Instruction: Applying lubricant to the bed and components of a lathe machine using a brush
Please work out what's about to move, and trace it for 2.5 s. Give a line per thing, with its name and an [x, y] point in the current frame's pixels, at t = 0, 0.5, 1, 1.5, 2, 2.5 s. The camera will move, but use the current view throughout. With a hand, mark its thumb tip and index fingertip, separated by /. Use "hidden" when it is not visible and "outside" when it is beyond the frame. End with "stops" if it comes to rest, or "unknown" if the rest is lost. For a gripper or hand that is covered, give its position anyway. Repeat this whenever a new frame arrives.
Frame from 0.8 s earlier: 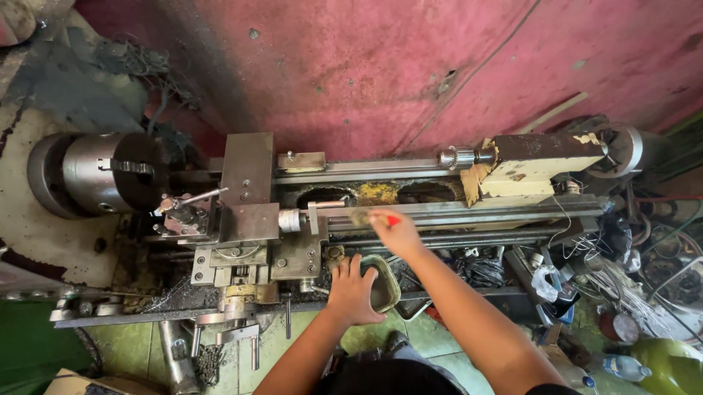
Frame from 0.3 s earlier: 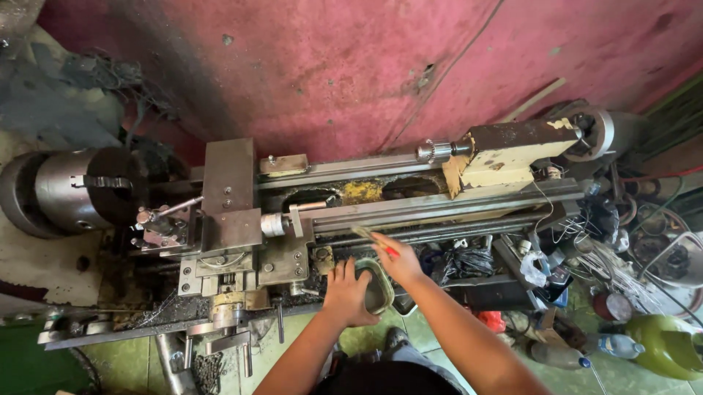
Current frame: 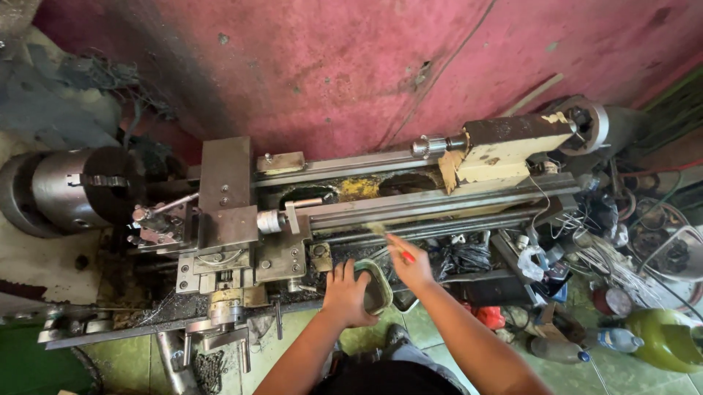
red-handled paintbrush: [392, 242] [382, 238] [371, 241] [414, 234] [408, 233] [436, 224]
small plastic tub of lubricant: [369, 286] [370, 288] [374, 288] [378, 278] [377, 258] [373, 252]
left hand: [376, 322]/[365, 279] [378, 324]/[367, 280] [381, 324]/[368, 280] [383, 313]/[373, 276] [385, 292]/[375, 257] [381, 286]/[369, 250]
right hand: [390, 249]/[388, 236] [381, 245]/[379, 231] [369, 249]/[366, 233] [408, 245]/[412, 230] [403, 241]/[406, 227] [425, 232]/[432, 218]

